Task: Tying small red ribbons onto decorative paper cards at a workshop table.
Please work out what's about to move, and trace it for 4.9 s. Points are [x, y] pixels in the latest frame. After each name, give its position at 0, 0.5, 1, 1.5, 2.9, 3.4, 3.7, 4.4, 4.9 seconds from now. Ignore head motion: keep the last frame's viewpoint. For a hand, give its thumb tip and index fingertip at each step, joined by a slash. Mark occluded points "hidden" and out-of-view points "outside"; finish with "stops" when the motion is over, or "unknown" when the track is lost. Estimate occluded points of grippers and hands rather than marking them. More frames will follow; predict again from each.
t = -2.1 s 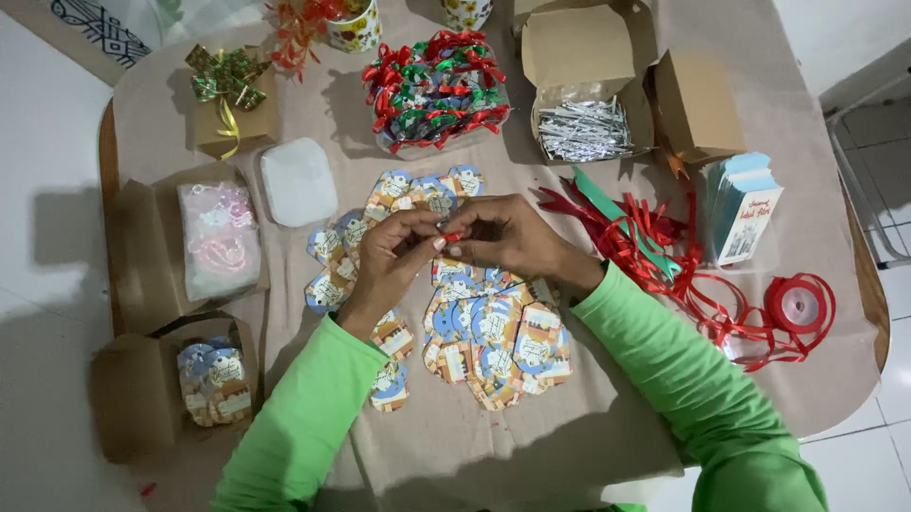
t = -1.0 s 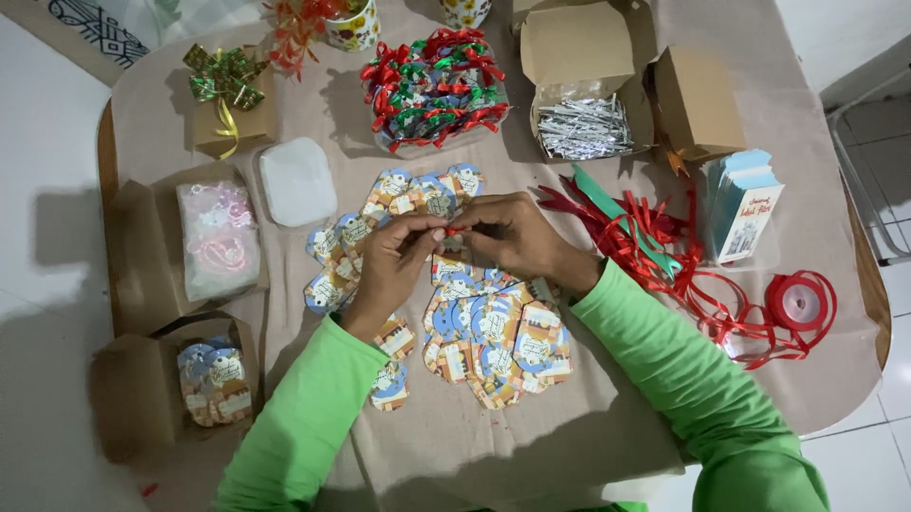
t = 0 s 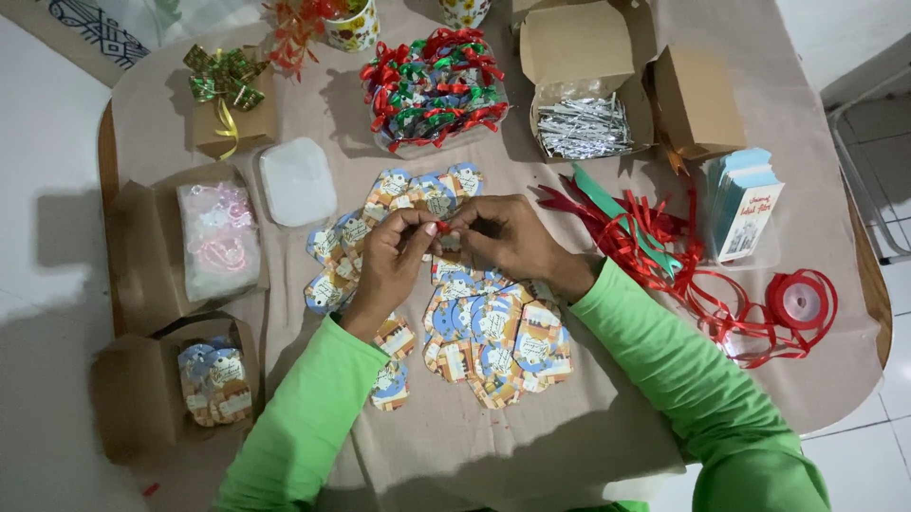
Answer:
right hand: [456, 233]/[452, 232] [445, 236]/[435, 224] [452, 225]/[444, 214] [456, 225]/[446, 210] [461, 228]/[461, 224] [449, 233]/[444, 216] [452, 232]/[448, 222] stops

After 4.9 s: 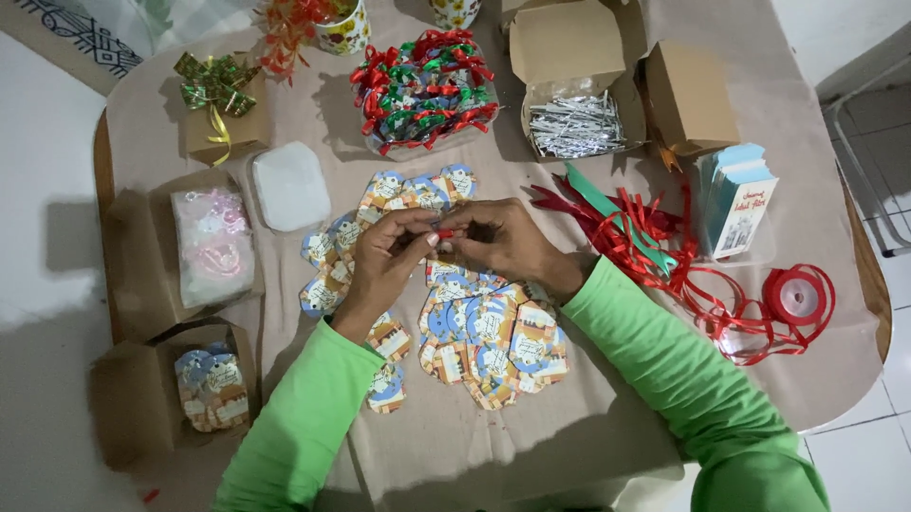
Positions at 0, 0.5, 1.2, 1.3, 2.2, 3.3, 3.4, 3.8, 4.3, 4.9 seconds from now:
small red ribbon: [444, 233] [445, 231] [437, 233] [436, 237] [443, 230] [438, 255] [439, 252] [441, 242] [439, 243] [443, 236]
left hand: [432, 236]/[433, 216] [429, 231]/[432, 218] [422, 227]/[428, 218] [421, 225]/[427, 217] [430, 237]/[436, 234] [436, 258]/[434, 266] [435, 253]/[431, 262] [429, 241]/[432, 245] [428, 241]/[433, 240] [436, 245]/[437, 241]
right hand: [444, 244]/[436, 229] [443, 242]/[437, 228] [449, 235]/[446, 228] [449, 237]/[447, 230] [459, 220]/[450, 231] [446, 246]/[441, 243] [446, 245]/[442, 242] [447, 251]/[443, 241] [436, 259]/[439, 249] [442, 250]/[447, 226]

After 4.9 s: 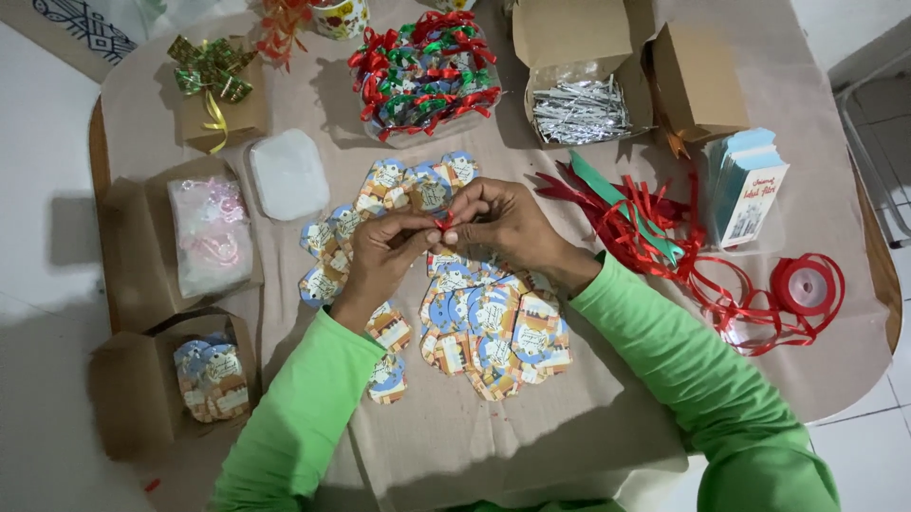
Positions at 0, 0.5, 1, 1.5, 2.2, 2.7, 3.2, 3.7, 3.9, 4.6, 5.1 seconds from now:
small red ribbon: [444, 223] [443, 222] [446, 228] [444, 235] [444, 238] [450, 238] [460, 245] [454, 234] stops
right hand: [443, 237]/[448, 213] [446, 236]/[442, 202] [454, 222]/[445, 206] [446, 233]/[449, 236] [449, 243]/[453, 237] [450, 245]/[451, 222] [452, 242]/[449, 218] [460, 199]/[457, 196] [497, 168]/[487, 162] [572, 93]/[568, 98] [574, 102]/[567, 102]

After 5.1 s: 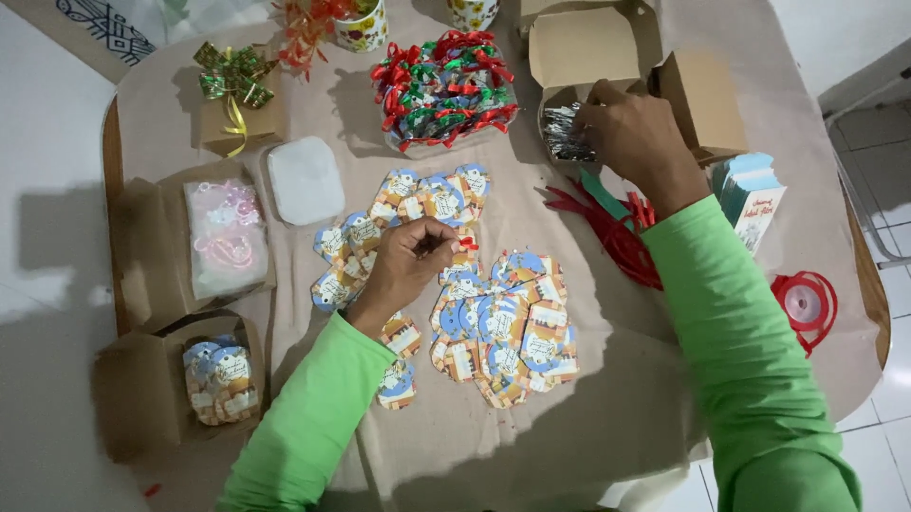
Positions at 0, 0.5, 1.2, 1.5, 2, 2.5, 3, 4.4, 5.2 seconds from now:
small red ribbon: [467, 243] [456, 232] [452, 221] [453, 223] [452, 229] [438, 240] [441, 246] hidden hidden
silver twist tie: hidden hidden [440, 256] [443, 256] [444, 260] hidden hidden hidden [453, 235]
left hand: [456, 243]/[457, 247] [445, 235]/[447, 238] [438, 226]/[437, 226] [441, 227]/[440, 228] [437, 229]/[436, 234] [435, 235]/[436, 237] [437, 235]/[437, 239] [450, 236]/[451, 235] [448, 244]/[451, 242]
right hand: [587, 122]/[580, 122] [577, 108]/[578, 110] [461, 230]/[470, 226] [452, 234]/[466, 228] [446, 240]/[462, 229] [444, 243]/[438, 231] [457, 238]/[439, 237] [450, 240]/[445, 225] [463, 237]/[466, 239]

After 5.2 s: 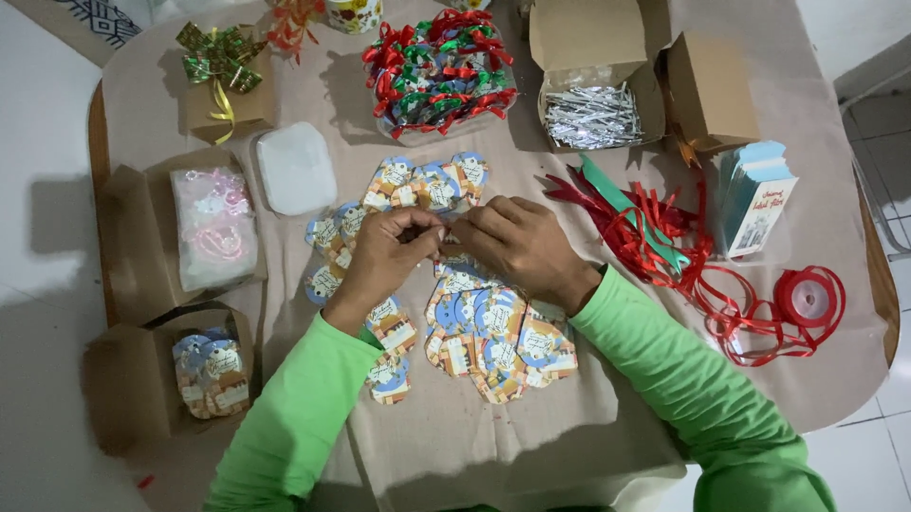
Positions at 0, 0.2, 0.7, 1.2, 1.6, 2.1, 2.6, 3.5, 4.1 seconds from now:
silver twist tie: [447, 225] [449, 225] [469, 240] [459, 233] [454, 228] [454, 213] [451, 220] [431, 218] [436, 217]
left hand: [442, 234]/[446, 232] [444, 232]/[440, 232] [455, 231]/[459, 231] [440, 232]/[445, 234] [444, 234]/[446, 230] [442, 226]/[444, 222] [442, 230]/[448, 229] [417, 209]/[421, 209] [423, 210]/[425, 210]
right hand: [457, 228]/[459, 229] [457, 228]/[461, 232] [460, 231]/[471, 243] [459, 228]/[448, 218] [455, 232]/[453, 224] [454, 229]/[456, 227] [458, 226]/[450, 221] [476, 245]/[474, 218] [453, 253]/[455, 209]

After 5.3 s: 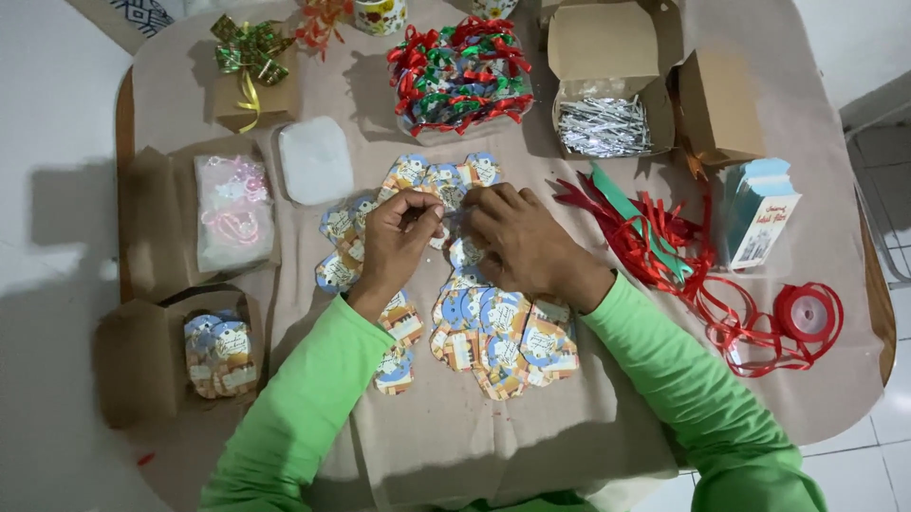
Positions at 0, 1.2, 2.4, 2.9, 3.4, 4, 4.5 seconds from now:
silver twist tie: [448, 213] [440, 205] [441, 215] [455, 222] [458, 235] stops
blue and orange paper card: [464, 250] [462, 224] [458, 241] [462, 280] [466, 274] stops
left hand: [437, 207]/[441, 207] [434, 209]/[435, 208] [441, 224]/[435, 227] [458, 255]/[450, 252] [459, 251]/[453, 247] stops
right hand: [490, 257]/[471, 237] [480, 219]/[476, 202] [469, 247]/[454, 216] [476, 252]/[451, 230] [473, 246]/[455, 223] [470, 241]/[464, 237] [466, 244]/[459, 233]

